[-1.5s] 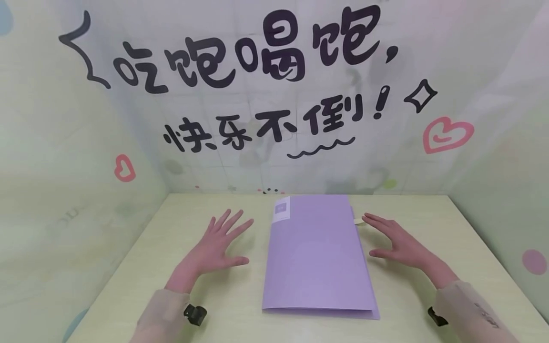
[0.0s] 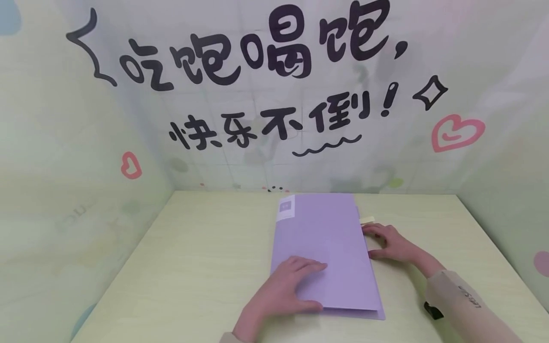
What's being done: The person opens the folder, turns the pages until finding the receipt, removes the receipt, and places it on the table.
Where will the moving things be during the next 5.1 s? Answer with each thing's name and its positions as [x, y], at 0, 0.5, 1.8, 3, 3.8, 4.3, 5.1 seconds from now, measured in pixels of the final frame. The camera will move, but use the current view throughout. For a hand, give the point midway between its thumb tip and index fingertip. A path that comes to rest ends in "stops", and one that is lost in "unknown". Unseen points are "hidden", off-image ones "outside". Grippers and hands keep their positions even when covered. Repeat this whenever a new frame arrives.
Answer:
purple folder: [323, 252] [323, 253] [302, 243] [269, 251] [270, 252] stops
left hand: [316, 285] [317, 296] [271, 280] [177, 260] [163, 268] [166, 280] [177, 285]

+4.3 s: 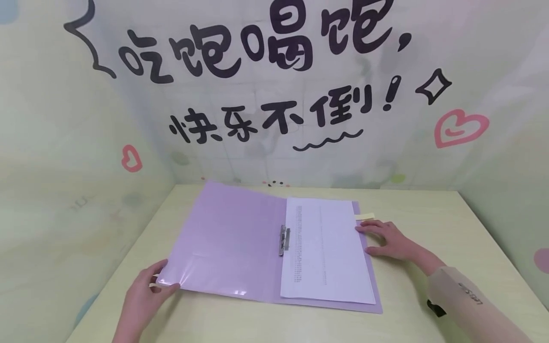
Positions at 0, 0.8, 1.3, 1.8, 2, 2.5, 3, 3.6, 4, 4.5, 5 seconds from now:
left hand: [166, 274] [177, 279] stops
right hand: [354, 240] [353, 239] [353, 239] [353, 238] [354, 236] [346, 206] [342, 213] stops

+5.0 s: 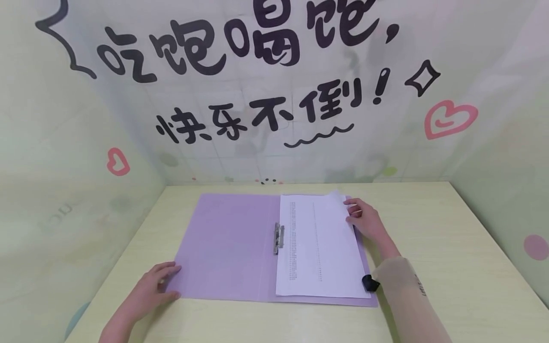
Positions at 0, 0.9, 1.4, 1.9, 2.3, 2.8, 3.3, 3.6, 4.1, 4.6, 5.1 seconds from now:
white printed page: [319, 244] [319, 244] [320, 241] [320, 240] [319, 237] [300, 235] [281, 234] [265, 234] [247, 238] [243, 241] [244, 243]
right hand: [338, 211] [337, 210] [338, 206] [337, 207] [329, 197] [307, 180] [273, 174] [252, 176] [229, 186] [218, 199] [218, 210]

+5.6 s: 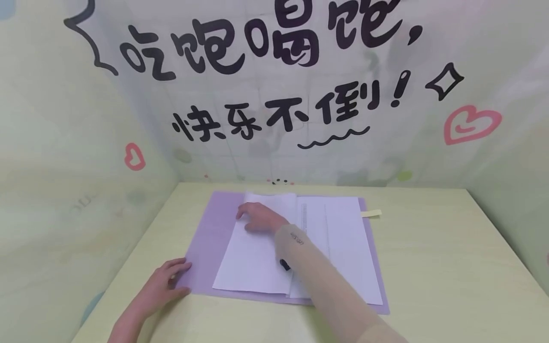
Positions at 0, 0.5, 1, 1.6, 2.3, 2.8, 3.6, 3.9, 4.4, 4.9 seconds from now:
left hand: [184, 277] [184, 278] [184, 277] [185, 277] [185, 278] [192, 275] [220, 283] stops
right hand: [235, 222] [235, 223] [235, 222] [234, 223] [233, 223] [233, 223] [233, 224] [234, 224] [239, 215] [271, 196]

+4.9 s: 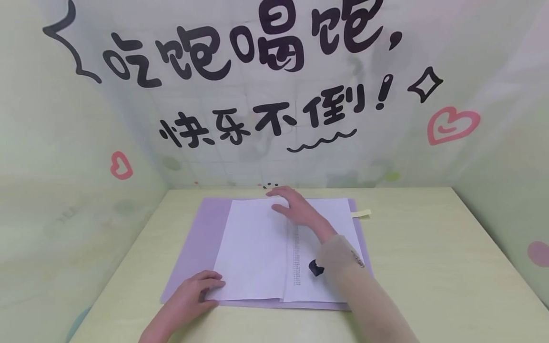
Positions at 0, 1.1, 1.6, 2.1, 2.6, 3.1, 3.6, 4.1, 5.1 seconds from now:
right hand: [262, 200] [331, 194] [339, 208] [340, 214] [341, 220] [342, 220] [342, 219] [339, 218] [341, 214]

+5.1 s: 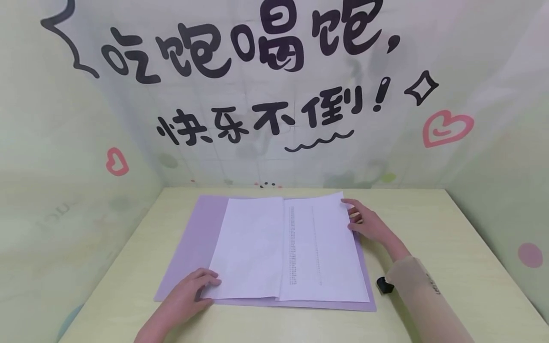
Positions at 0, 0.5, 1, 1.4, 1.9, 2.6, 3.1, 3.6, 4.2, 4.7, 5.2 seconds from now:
white printed page: [321, 247] [321, 246] [322, 243] [323, 241] [316, 236] [287, 236] [271, 235] [255, 239] [245, 241] [246, 244] [245, 248]
left hand: [209, 292] [209, 292] [210, 292] [209, 292] [209, 292] [208, 292] [206, 287] [204, 285] [200, 282] stops
right hand: [337, 214] [338, 218] [339, 209] [337, 203] [326, 188] [287, 173] [261, 173] [240, 181] [229, 197] [222, 212] [222, 220]

